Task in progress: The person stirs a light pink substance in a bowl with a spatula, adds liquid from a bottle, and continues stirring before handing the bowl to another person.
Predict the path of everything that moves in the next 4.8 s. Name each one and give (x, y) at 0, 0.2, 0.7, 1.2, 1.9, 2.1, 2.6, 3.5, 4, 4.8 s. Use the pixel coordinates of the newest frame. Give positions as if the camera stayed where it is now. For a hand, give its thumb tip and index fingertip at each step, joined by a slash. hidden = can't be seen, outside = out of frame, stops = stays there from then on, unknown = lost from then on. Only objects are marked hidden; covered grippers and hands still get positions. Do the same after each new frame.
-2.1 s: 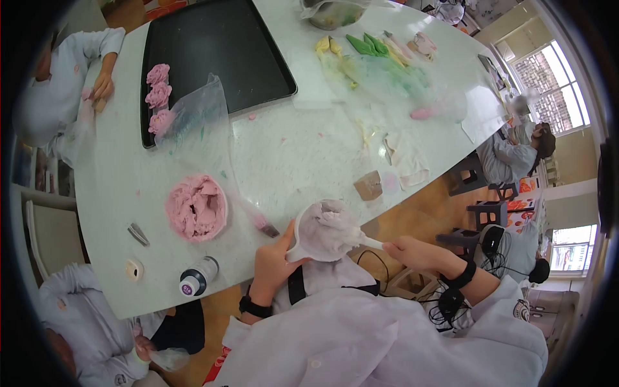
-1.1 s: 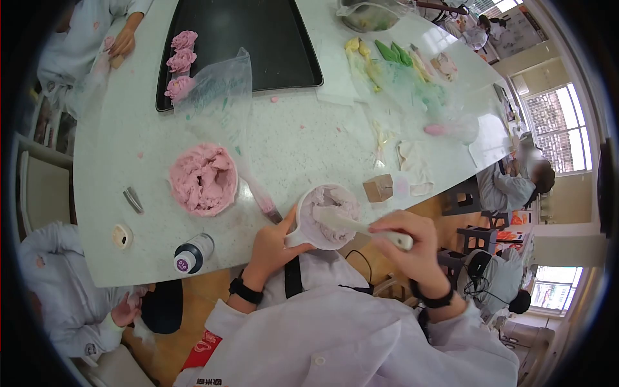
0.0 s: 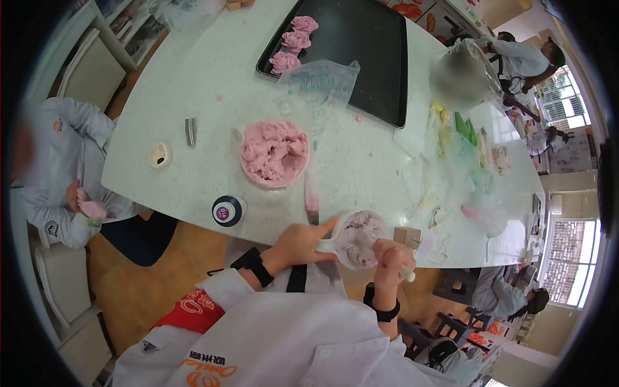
white spatula: (385, 252) (365, 253) (390, 250) (397, 260) (350, 255) (368, 274) (368, 271) (394, 263) (387, 270) (387, 255)
left hand: (336, 260)/(337, 215) (336, 259)/(336, 215) (337, 260)/(336, 215) (337, 262)/(337, 215) (337, 259)/(337, 214) (331, 258)/(338, 215) (333, 258)/(347, 213) (331, 250)/(356, 212) (339, 255)/(354, 224) (325, 259)/(336, 219)
right hand: (399, 253)/(389, 266) (353, 253)/(360, 262) (398, 253)/(389, 266) (422, 278)/(408, 279) (324, 274)/(342, 274) (348, 299)/(363, 296) (348, 312)/(366, 302) (381, 278)/(396, 279) (403, 281)/(393, 294) (411, 272)/(393, 278)

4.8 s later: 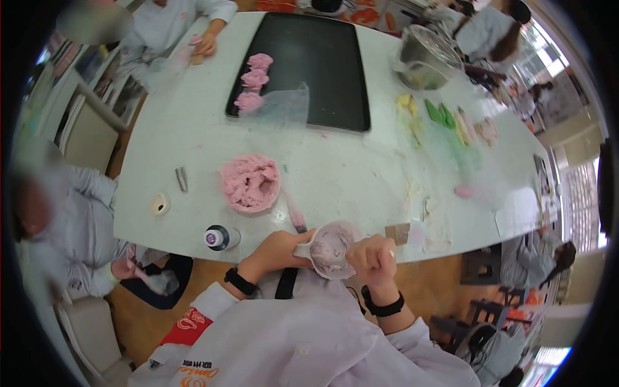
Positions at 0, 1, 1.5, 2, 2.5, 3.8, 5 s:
white handled bowl of pale lilac cream: (335, 250) (342, 239) (342, 238) (356, 243) (346, 239) (342, 234) (343, 245)
white spatula: (358, 250) (362, 231) (356, 214) (376, 249) (369, 249) (353, 256) (364, 252)
left hand: (314, 267)/(318, 230) (330, 259)/(321, 218) (325, 262)/(325, 212) (336, 270)/(336, 222) (329, 265)/(328, 213) (331, 264)/(320, 217) (326, 266)/(320, 225)
right hand: (381, 260)/(374, 271) (381, 241)/(381, 236) (383, 220)/(368, 204) (385, 267)/(383, 251) (361, 254)/(368, 267) (352, 270)/(362, 273) (364, 267)/(378, 274)

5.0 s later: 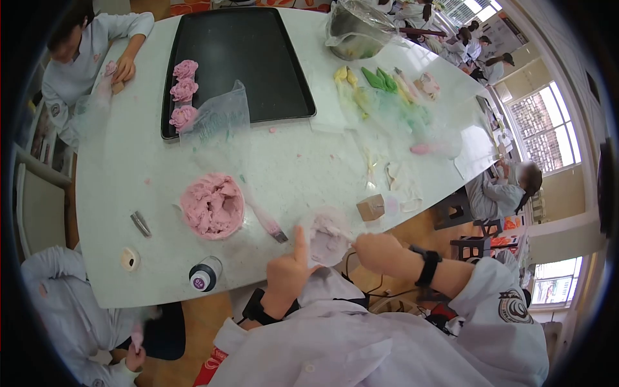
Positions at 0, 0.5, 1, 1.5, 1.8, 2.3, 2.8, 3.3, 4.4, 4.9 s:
white spatula: (347, 237) (354, 257) (359, 248) (347, 275) (348, 250) (362, 231) (347, 281) (353, 236) (348, 278) (355, 235)
left hand: (316, 263)/(298, 226) (315, 266)/(311, 230) (315, 267)/(314, 236) (327, 267)/(312, 227) (325, 268)/(303, 221) (324, 276)/(306, 232) (315, 265)/(313, 232) (321, 263)/(300, 213) (322, 274)/(314, 233) (327, 268)/(314, 221)
right hand: (353, 251)/(367, 253) (357, 259)/(368, 269) (368, 257)/(373, 253) (342, 277)/(351, 284) (365, 250)/(367, 247) (362, 239)/(381, 241) (342, 280)/(354, 296) (369, 250)/(370, 241) (344, 276)/(356, 294) (356, 237)/(372, 236)

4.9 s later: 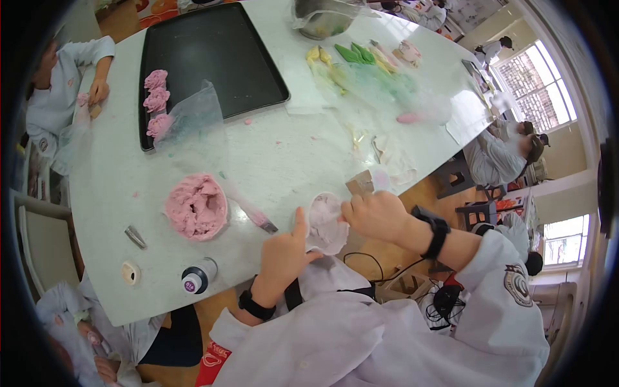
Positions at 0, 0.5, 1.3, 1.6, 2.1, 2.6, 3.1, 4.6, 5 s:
white handled bowl of pale lilac cream: (325, 223) (322, 223) (310, 225) (309, 224) (309, 227) (313, 228) (313, 223) stops
white spatula: (342, 217) (336, 252) (329, 239) (320, 215) (317, 218) (327, 216) (339, 214) (387, 229) (345, 220)
left hand: (319, 254)/(298, 208) (313, 254)/(289, 218) (310, 254)/(279, 216) (310, 254)/(277, 218) (310, 257)/(277, 220) (315, 260)/(280, 223) (316, 253)/(280, 222) (314, 250)/(278, 216) (313, 251)/(278, 216)
right hand: (344, 218)/(361, 215) (338, 244)/(353, 262) (347, 252)/(348, 246) (344, 227)/(345, 221) (339, 221)/(343, 221) (345, 230)/(349, 227) (358, 229)/(361, 224) (396, 226)/(411, 242) (377, 229)/(354, 219)

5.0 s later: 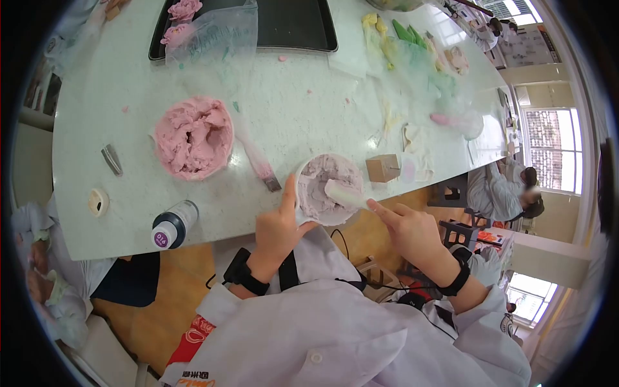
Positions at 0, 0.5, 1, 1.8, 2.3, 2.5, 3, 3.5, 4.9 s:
white handled bowl of pale lilac cream: (329, 190) (328, 189) (333, 188) (285, 178) stops
white spatula: (363, 202) (405, 221) (362, 217) (358, 203) (322, 187) stops
dark food coloring bottle with white label: (177, 223) (177, 223) (177, 223) (177, 223) (184, 216) (234, 245) (284, 262) (277, 272) (208, 193)
white bottle cap with purple sticker: (163, 237) (163, 237) (163, 237) (163, 237) (179, 219) (283, 253) (356, 275) (345, 273) (403, 244)
left hand: (315, 225)/(290, 174) (315, 225)/(291, 174) (319, 227)/(296, 175) (282, 227)/(261, 188) (205, 221)/(175, 209) (254, 253)/(228, 236) (283, 277)/(287, 249) (298, 310)/(291, 270) (166, 196)/(184, 171)
right hand: (393, 223)/(373, 204) (422, 236)/(411, 216) (391, 246)/(382, 219) (370, 209)/(363, 211) (390, 196)/(394, 192) (395, 244)/(396, 243) (322, 263)/(346, 260) (339, 267)/(334, 238) (365, 236)/(386, 231)

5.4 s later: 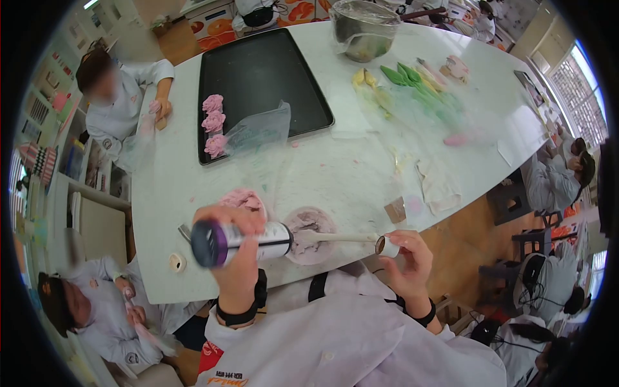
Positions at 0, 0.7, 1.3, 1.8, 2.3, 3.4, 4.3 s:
dark food coloring bottle with white label: (246, 242) (264, 231) (264, 230) (264, 230) (263, 232) (260, 230) (253, 249)
white bottle cap with purple sticker: (388, 247) (386, 246) (379, 246) (378, 246) (376, 247) (374, 243) (303, 256)
left hand: (254, 238)/(223, 219) (263, 215)/(246, 203) (265, 215)/(247, 202) (265, 215)/(247, 203) (268, 216)/(247, 206) (255, 213)/(243, 204) (235, 235)/(236, 226)
right hand: (380, 255)/(394, 241) (378, 255)/(395, 236) (371, 257)/(386, 237) (370, 256)/(384, 236) (367, 257)/(380, 237) (367, 254)/(377, 235) (309, 264)/(308, 252)

